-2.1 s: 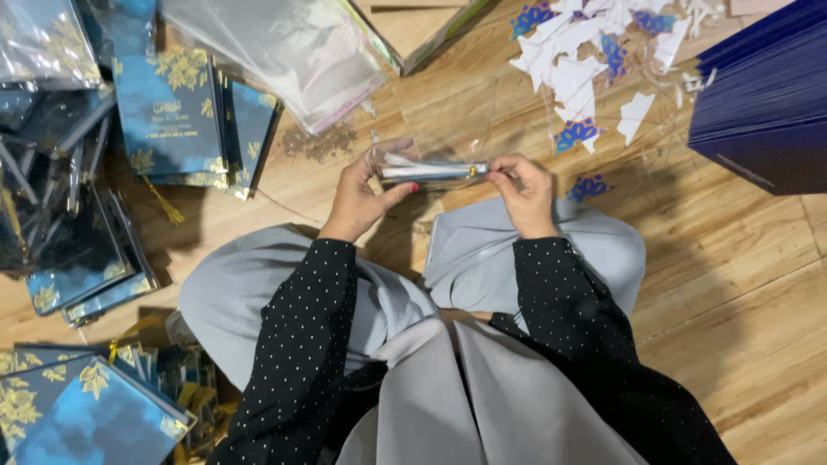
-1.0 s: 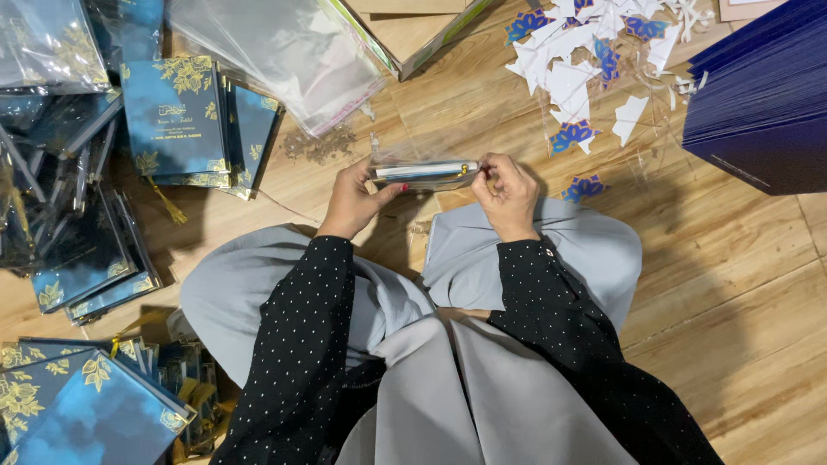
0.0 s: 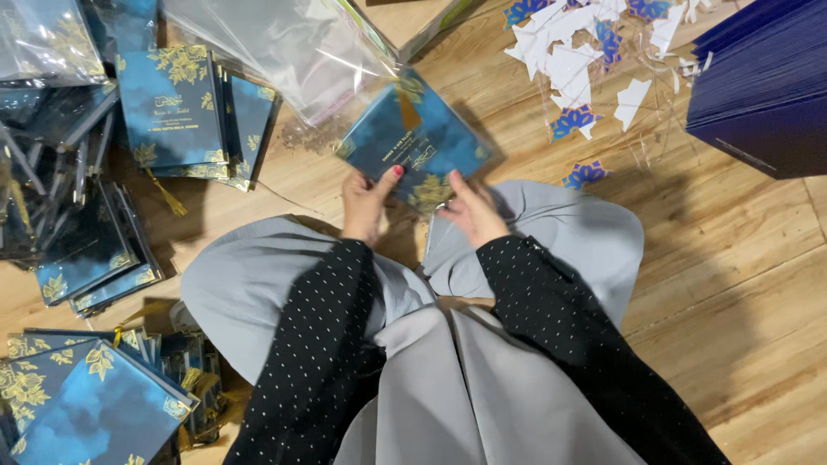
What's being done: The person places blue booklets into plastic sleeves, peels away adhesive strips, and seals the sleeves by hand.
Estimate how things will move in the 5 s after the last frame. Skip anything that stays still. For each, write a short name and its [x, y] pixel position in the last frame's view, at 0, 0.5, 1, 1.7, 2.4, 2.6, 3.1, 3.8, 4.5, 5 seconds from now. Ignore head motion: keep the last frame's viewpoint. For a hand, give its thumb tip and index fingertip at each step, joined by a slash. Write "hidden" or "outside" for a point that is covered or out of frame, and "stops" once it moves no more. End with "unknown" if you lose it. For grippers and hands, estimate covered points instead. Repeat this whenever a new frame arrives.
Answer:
blue booklet with gold leaves: [416, 142] [452, 187] [441, 198] [429, 192] [429, 188] [429, 196] [427, 201] stops
clear plastic sleeve: [416, 137] [452, 187] [441, 195] [429, 187] [429, 176] [428, 186] [427, 191] [432, 186] [432, 188] [432, 181]
left hand: [404, 168]/[393, 160] [429, 182]/[401, 142] [395, 177]/[401, 178] [383, 185]/[393, 174] [385, 179]/[391, 178] [419, 207]/[392, 150] [391, 172]/[387, 166] [395, 149]/[394, 152] [393, 137]/[393, 139] [387, 132]/[381, 130]
right hand: [450, 167]/[454, 169] [465, 189]/[473, 172] [491, 161]/[495, 146] [466, 169]/[467, 158] [468, 157]/[461, 156] [478, 146]/[470, 142] [458, 170]/[459, 160] [469, 141]/[465, 140] [467, 124]/[462, 127] [469, 114]/[461, 117]

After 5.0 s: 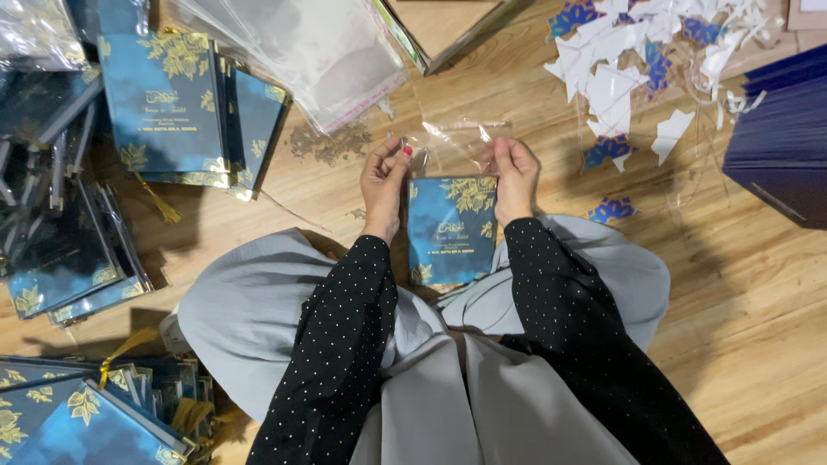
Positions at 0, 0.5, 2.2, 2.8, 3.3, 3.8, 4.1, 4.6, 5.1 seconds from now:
blue booklet with gold leaves: [451, 230] [454, 221] [454, 215] [462, 258] [483, 286] [461, 279] [450, 247] [451, 237] [451, 234]
clear plastic sleeve: [451, 207] [455, 199] [456, 192] [463, 249] [484, 283] [462, 267] [449, 227] [452, 212] [450, 206]
left hand: [407, 149]/[400, 144] [419, 142]/[408, 132] [417, 135]/[410, 141] [431, 220]/[430, 212] [441, 290]/[438, 288] [423, 220]/[420, 215] [404, 177]/[399, 180] [413, 170]/[410, 166] [404, 139]/[402, 130]
right hand: [499, 138]/[490, 141] [509, 129]/[509, 130] [761, 172]/[742, 151] [501, 212]/[501, 206] [524, 269]/[531, 260] [505, 208]/[501, 207] [500, 171]/[491, 174] [492, 166]/[491, 165] [491, 131]/[493, 125]

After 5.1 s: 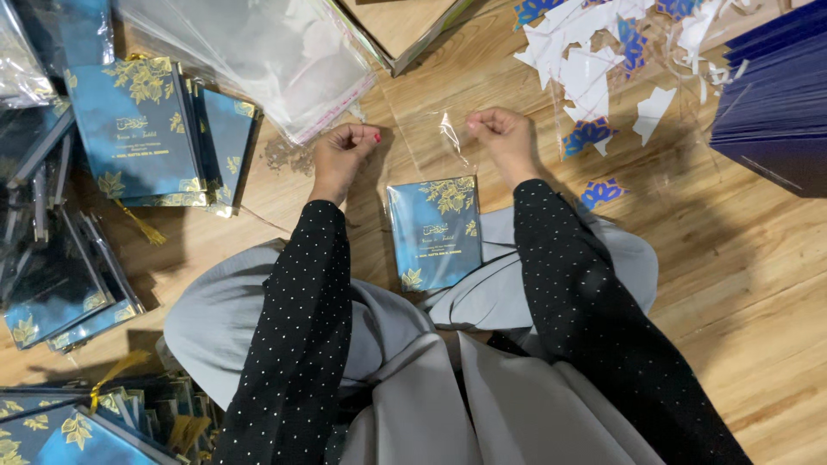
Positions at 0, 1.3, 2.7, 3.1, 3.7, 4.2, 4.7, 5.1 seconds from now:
blue booklet with gold leaves: [435, 232] [435, 233] [433, 242] [430, 243] [430, 252] [426, 243] [431, 243] [433, 240]
clear plastic sleeve: [433, 204] [434, 206] [433, 238] [430, 239] [430, 237] [425, 223] stops
left hand: [380, 141]/[377, 133] [388, 151]/[377, 138] [383, 243]/[385, 238] [384, 245]/[386, 239] [367, 154]/[364, 148] [366, 147]/[362, 143] [369, 149]/[362, 144] [369, 155]/[375, 154]
right hand: [468, 125]/[469, 119] [471, 138]/[473, 129] [484, 230]/[491, 231] [485, 237]/[490, 234] [393, 240]/[389, 209] [383, 215]/[382, 197] [466, 160]/[464, 144] [458, 158]/[461, 152]

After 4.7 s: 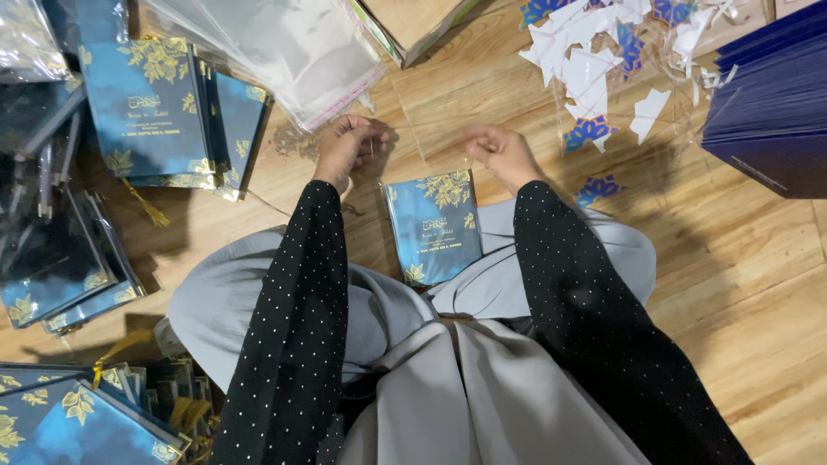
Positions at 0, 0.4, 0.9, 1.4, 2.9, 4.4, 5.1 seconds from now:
blue booklet with gold leaves: [433, 229] [435, 225] [434, 222] [433, 223] [438, 224] [14, 387] [7, 34]
clear plastic sleeve: [430, 207] [432, 205] [431, 200] [431, 211] [438, 224] [14, 387] [7, 34]
left hand: [375, 131]/[369, 127] [376, 137]/[381, 137] [376, 121]/[374, 120] [378, 161]/[380, 153] [415, 245]/[405, 249] outside [116, 44]/[64, 57]
right hand: [469, 148]/[467, 132] [461, 147]/[463, 141] [460, 133]/[460, 130] [475, 143]/[477, 134] [468, 201]/[479, 185] [504, 188]/[484, 180] [484, 189]/[467, 183]

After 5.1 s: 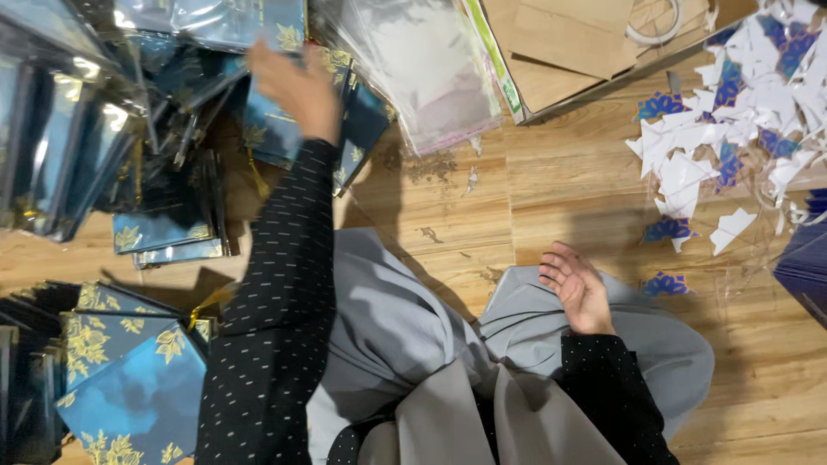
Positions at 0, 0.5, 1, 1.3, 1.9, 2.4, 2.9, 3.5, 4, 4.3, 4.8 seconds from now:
clear plastic sleeve: hidden [430, 72] [430, 73] [429, 74] [431, 89] [432, 84] [423, 82] [492, 187] [487, 257] [470, 249] [480, 237]
clear plastic sleeve: hidden hidden hidden hidden hidden hidden hidden hidden [517, 211] [467, 124] [441, 85]
left hand: [308, 47]/[262, 45] [444, 154]/[445, 126] [432, 151]/[430, 148] [427, 164]/[427, 151] [433, 166]/[426, 159] [425, 152]/[415, 150] [412, 117]/[396, 120] [494, 241]/[489, 241] [500, 338]/[485, 332] [504, 319]/[500, 322] [526, 320]/[510, 314]
right hand: [573, 260]/[555, 248] [560, 262]/[547, 250] [555, 269]/[548, 256] [551, 272]/[545, 259] [539, 271]/[535, 261] [537, 272]/[534, 262] [539, 272]/[535, 263] [570, 227]/[523, 207] [555, 217]/[550, 216] [531, 61]/[514, 73] [496, 94]/[502, 75]

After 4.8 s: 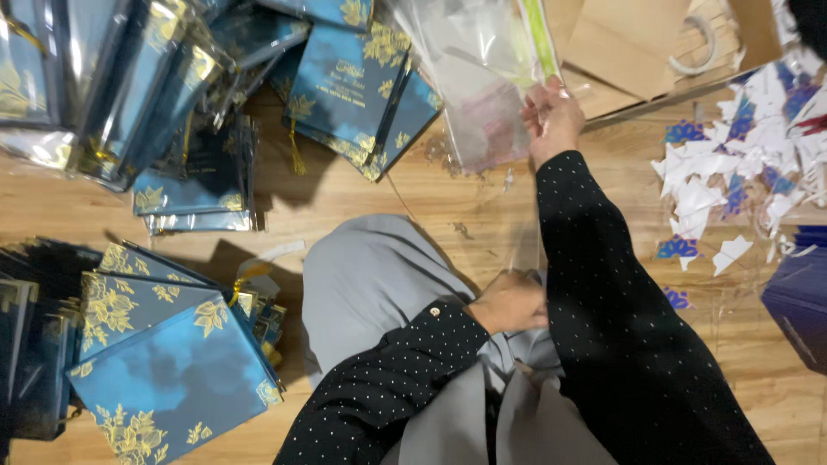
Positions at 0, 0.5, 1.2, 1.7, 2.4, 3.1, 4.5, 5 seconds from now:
clear plastic sleeve: [510, 232] [549, 242] [539, 246] [515, 236] [484, 228] hidden hidden hidden
blue booklet with gold tassel: [346, 78] [346, 78] [346, 78] [346, 78] [346, 78] [340, 92] [565, 318] [553, 315]
left hand: [550, 317]/[534, 310] [542, 264]/[540, 262] [563, 280]/[549, 280] [510, 253]/[513, 223] [512, 262]/[505, 230] [352, 122]/[339, 148] [549, 289]/[552, 281] [608, 311]/[582, 278]
right hand: [551, 93]/[557, 76] [648, 200]/[648, 193] [563, 289]/[569, 259] [512, 273]/[522, 260] [482, 190]/[475, 184] [376, 89]/[395, 42] [593, 313]/[601, 297] [566, 302]/[564, 294]

